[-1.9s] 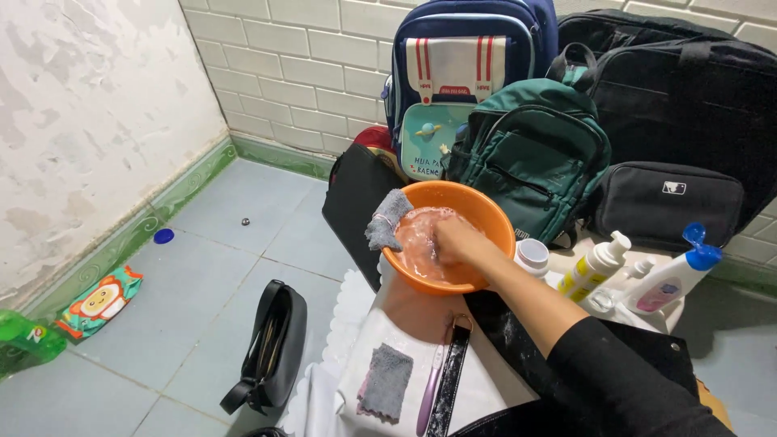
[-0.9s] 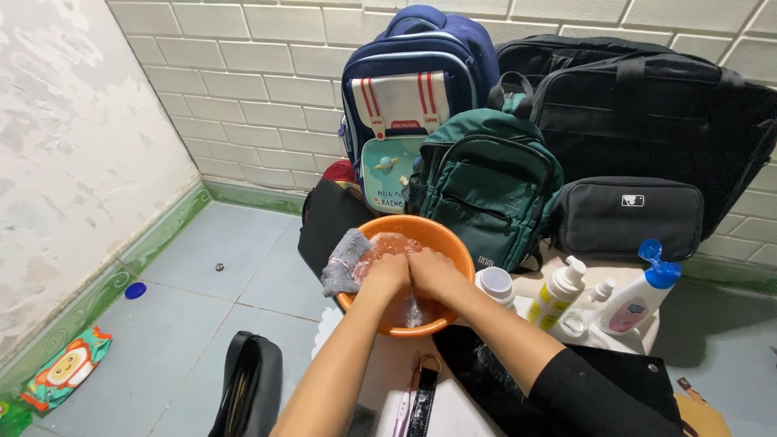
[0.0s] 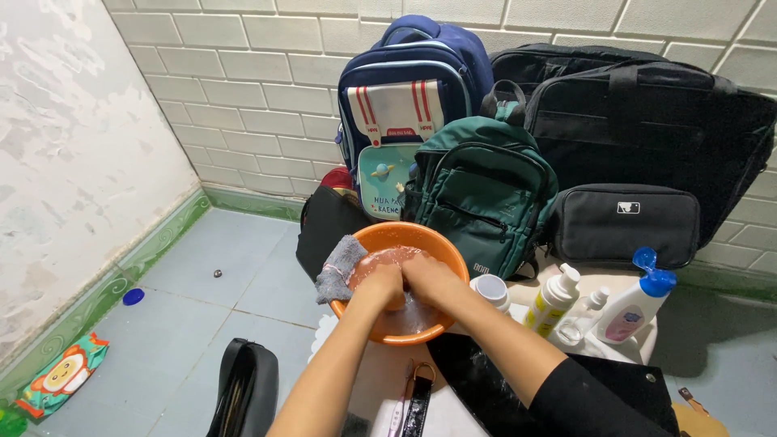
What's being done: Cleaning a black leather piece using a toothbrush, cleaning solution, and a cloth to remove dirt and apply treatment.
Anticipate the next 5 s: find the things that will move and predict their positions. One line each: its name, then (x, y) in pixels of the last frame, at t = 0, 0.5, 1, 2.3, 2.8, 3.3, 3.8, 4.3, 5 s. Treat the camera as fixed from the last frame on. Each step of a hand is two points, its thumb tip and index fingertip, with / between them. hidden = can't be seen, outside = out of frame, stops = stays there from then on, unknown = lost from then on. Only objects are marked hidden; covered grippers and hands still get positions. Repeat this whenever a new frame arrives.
left hand: (394, 298)/(396, 291) (395, 246)/(398, 246) (389, 267)/(388, 267) (403, 262)/(416, 260) (415, 258)/(418, 276) (381, 238)/(424, 263) (387, 239)/(405, 263) (373, 223)/(389, 228) (444, 243)/(429, 238)
right hand: (413, 284)/(411, 281) (417, 253)/(411, 253) (402, 271)/(402, 267) (395, 240)/(387, 232) (402, 248)/(397, 243) (393, 230)/(394, 256) (392, 239)/(402, 252) (377, 251)/(379, 253) (401, 224)/(401, 231)

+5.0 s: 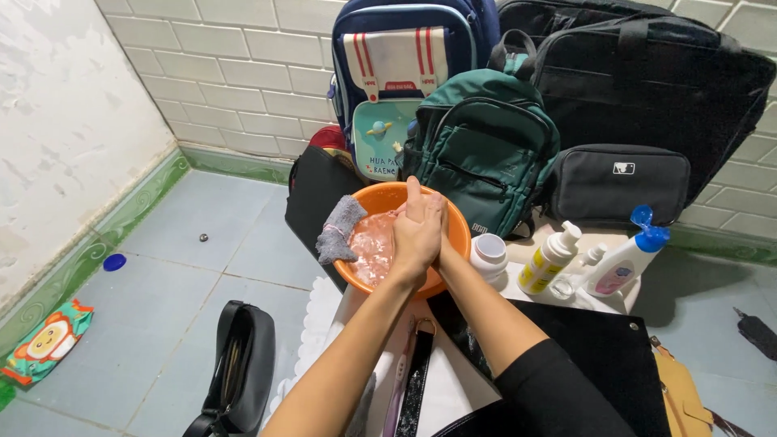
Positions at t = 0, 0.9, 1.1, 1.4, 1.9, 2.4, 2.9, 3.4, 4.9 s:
gray and pink cloth: hidden (406, 199) (405, 205) (412, 205) (414, 212) (406, 214) (405, 247) (406, 245) (404, 233)
left hand: (443, 194)/(425, 191) (408, 195)/(403, 189) (408, 216)/(399, 201) (423, 226)/(417, 198) (411, 210)/(406, 201) (372, 213)/(384, 204) (424, 228)/(407, 222) (389, 219)/(385, 231) (390, 254)/(367, 201)
right hand: (400, 174)/(398, 183) (406, 210)/(404, 195) (421, 207)/(409, 191) (427, 188)/(417, 175) (427, 188)/(419, 183) (411, 214)/(426, 233) (412, 226)/(407, 247) (425, 226)/(441, 228) (431, 225)/(438, 204)

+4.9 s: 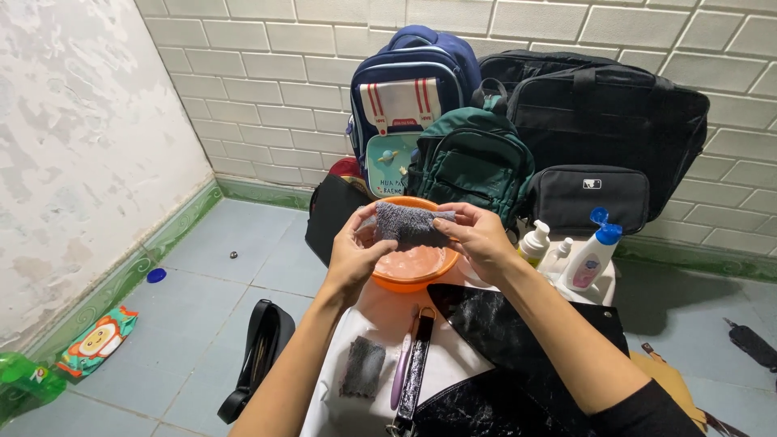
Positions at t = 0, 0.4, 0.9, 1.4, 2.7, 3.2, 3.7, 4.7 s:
gray and pink cloth: (410, 227) (411, 231) (400, 253) (388, 266) (388, 280) stops
yellow and white foam pump bottle: (532, 246) (532, 246) (532, 246) (532, 246) (532, 246) (532, 246) (546, 283) (605, 385)
left hand: (399, 241)/(383, 203) (393, 220)/(376, 210) (394, 223)/(387, 225) (390, 263)/(383, 233) (197, 339)/(191, 293) (525, 289)/(506, 251) (547, 294)/(537, 260) outside
right hand: (431, 220)/(437, 208) (431, 229)/(433, 207) (396, 230)/(403, 229) (399, 255)/(395, 246) (307, 299)/(277, 293) unknown

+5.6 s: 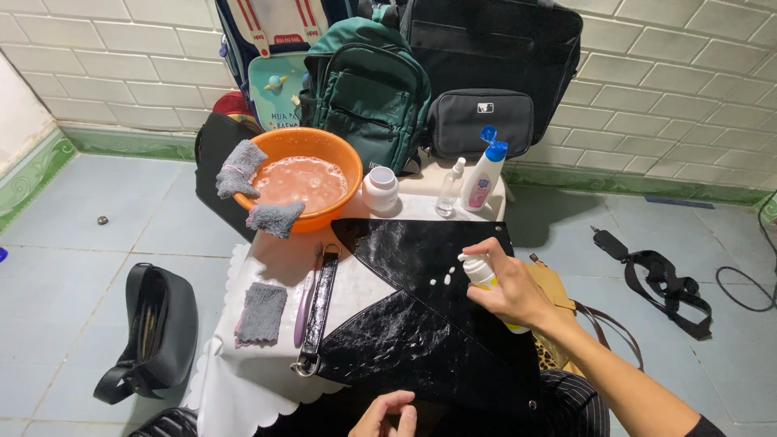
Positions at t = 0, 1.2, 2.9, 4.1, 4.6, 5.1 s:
yellow and white foam pump bottle: (493, 291) (475, 339) (411, 175) (420, 170) stops
purple and white toothbrush: (306, 300) (306, 300) (306, 300) (490, 350) (503, 310) (404, 269)
left hand: (410, 410)/(409, 399) (417, 419)/(417, 412) (293, 418)/(294, 406) (401, 381)/(398, 367) (338, 312)/(339, 300) (345, 251)/(344, 247)
right hand: (476, 289)/(469, 254) (476, 357)/(446, 306) (401, 163)/(432, 118) (507, 384)/(504, 354) (518, 335)/(507, 317) (415, 287)/(405, 271)

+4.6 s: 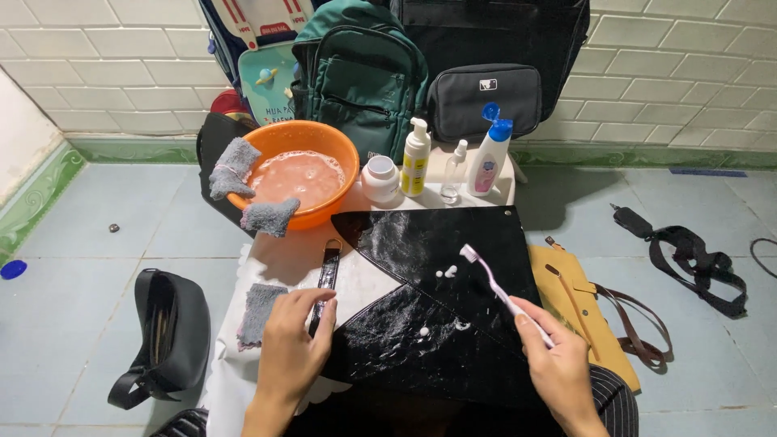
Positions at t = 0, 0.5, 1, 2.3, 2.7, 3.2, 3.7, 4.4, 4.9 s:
purple and white toothbrush: (506, 299) (405, 261) (415, 247) (409, 249) (398, 272) (403, 280) (421, 284) (480, 308) (497, 258)
left hand: (332, 307)/(333, 295) (343, 245)/(343, 242) (344, 245)/(341, 241) (342, 248)/(344, 255) (359, 247)/(344, 255) (364, 254)/(336, 266) (365, 257)/(338, 265) (366, 254)/(337, 229) (368, 246)/(341, 251)
right hand: (521, 324)/(509, 306) (413, 279)/(403, 263) (416, 265)/(411, 252) (417, 271)/(398, 247) (415, 293)/(398, 276) (427, 299)/(409, 286) (443, 305)/(419, 287) (503, 335)/(484, 313) (506, 284)/(495, 262)

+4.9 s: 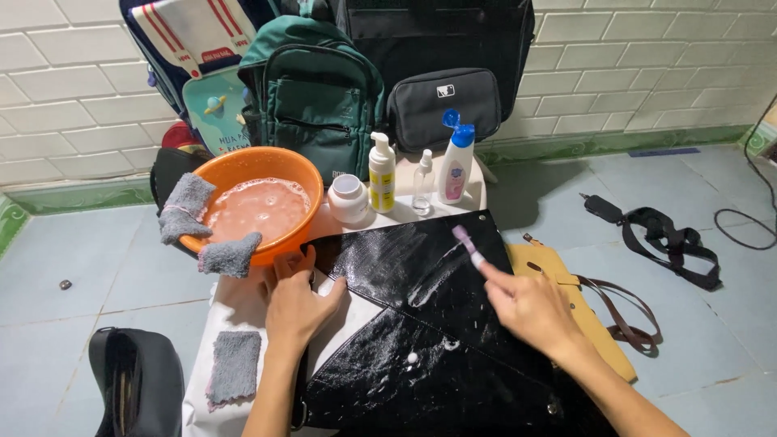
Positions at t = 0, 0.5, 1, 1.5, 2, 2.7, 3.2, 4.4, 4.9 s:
purple and white toothbrush: (481, 263) (473, 239) (462, 239) (513, 255) (487, 266) (486, 266) (513, 300) (419, 280) (378, 292)
left hand: (345, 270)/(317, 278) (339, 267)/(315, 278) (344, 275)/(312, 252) (341, 274)/(309, 250) (339, 273)/(306, 258) (339, 273)/(308, 254) (335, 272)/(304, 271) (318, 271)/(313, 277) (321, 270)/(315, 287)
right hand: (492, 291)/(478, 269) (475, 261)/(466, 245) (471, 265)/(464, 247) (522, 272)/(519, 266) (511, 285)/(491, 264) (509, 282)/(474, 241) (542, 327)/(525, 299) (437, 299)/(430, 278) (403, 310)/(379, 289)

